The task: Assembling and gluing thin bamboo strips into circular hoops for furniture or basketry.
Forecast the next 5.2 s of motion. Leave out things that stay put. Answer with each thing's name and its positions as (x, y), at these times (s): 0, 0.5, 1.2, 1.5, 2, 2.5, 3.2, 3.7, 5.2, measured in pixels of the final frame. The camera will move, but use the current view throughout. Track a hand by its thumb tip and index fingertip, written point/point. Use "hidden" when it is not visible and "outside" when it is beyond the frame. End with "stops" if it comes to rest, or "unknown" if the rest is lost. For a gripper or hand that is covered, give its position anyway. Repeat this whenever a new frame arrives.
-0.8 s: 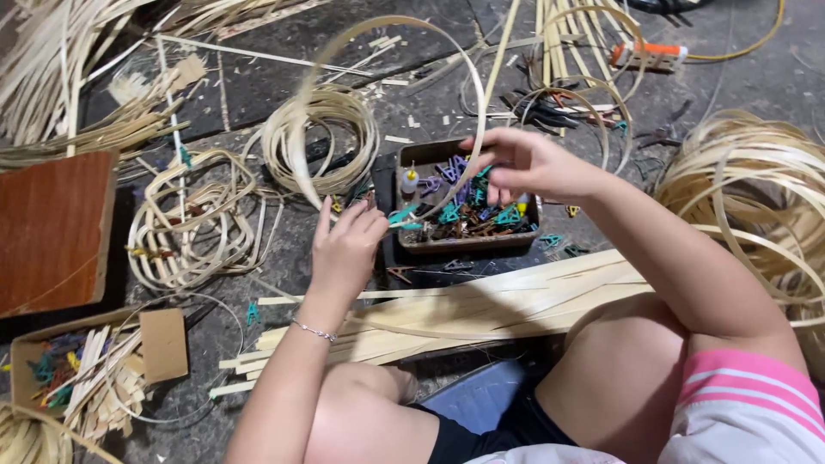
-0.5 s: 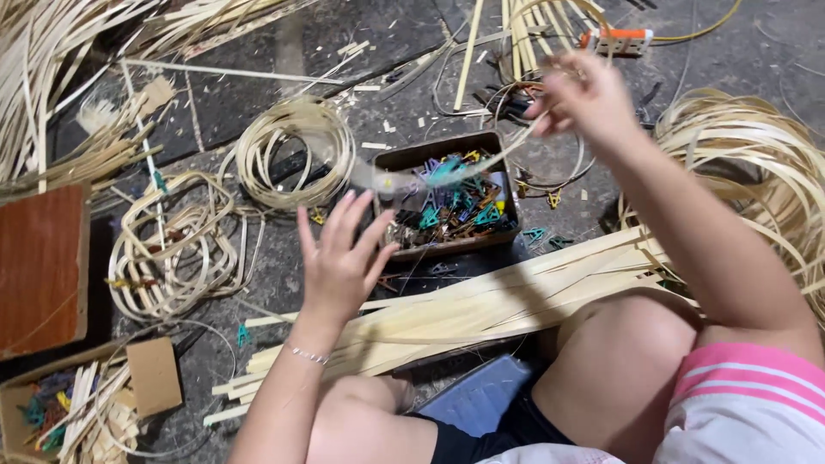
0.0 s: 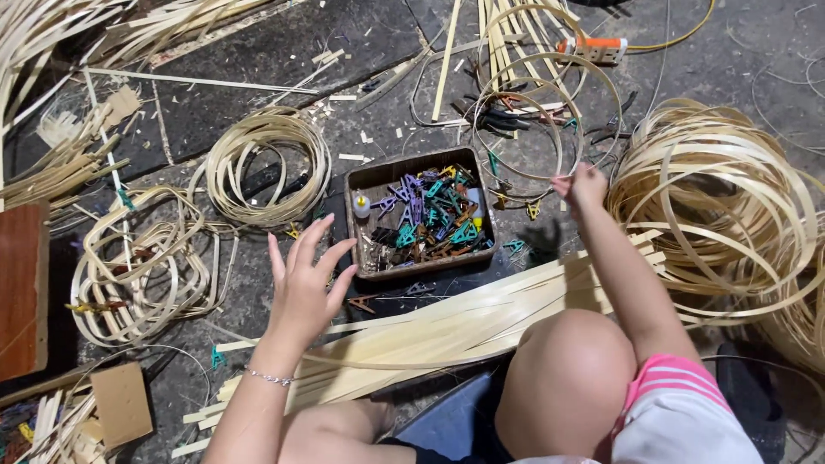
long flat bamboo strip: hidden hidden (408, 242) (406, 248) (395, 239) (413, 294) (396, 301) (403, 334) (390, 326)
loosely coiled bamboo strip: hidden hidden hidden hidden hidden hidden (598, 149) (629, 156) (754, 39)
left hand: (353, 271)/(352, 243) (353, 276)/(355, 249) (386, 308)/(387, 298) (381, 297)/(368, 241) (94, 300)/(118, 277) (84, 301)/(124, 263) (103, 284)/(143, 257) (135, 266)/(152, 257) (198, 251)/(210, 249)
right hand: (582, 161)/(584, 162) (514, 272)/(512, 261) (506, 225)/(499, 216) (502, 231)/(490, 217) (608, 177)/(605, 171) (605, 97)/(608, 98) (610, 202)/(623, 197) (597, 167)/(624, 124) outside

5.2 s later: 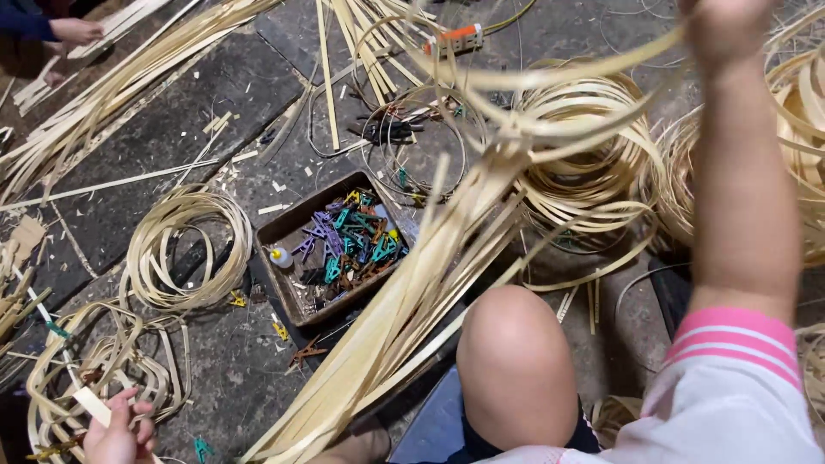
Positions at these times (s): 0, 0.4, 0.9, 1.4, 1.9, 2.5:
long flat bamboo strip: (355, 397) (354, 379) (358, 375) (344, 399) (301, 449) (352, 446)
loosely coiled bamboo strip: (554, 64) (723, 57) (638, 285) (603, 266) (616, 252) (603, 241)
left hand: (119, 400)/(135, 391) (101, 386)/(117, 397) (73, 403)/(82, 415) (73, 402)/(83, 436) (93, 400)/(119, 404) (208, 371)/(224, 375)
right hand: (604, 21)/(606, 6) (723, 57)/(712, 54) (594, 344)/(578, 320) (564, 315)/(567, 308) (574, 320)/(576, 309) (644, 274)/(640, 239)

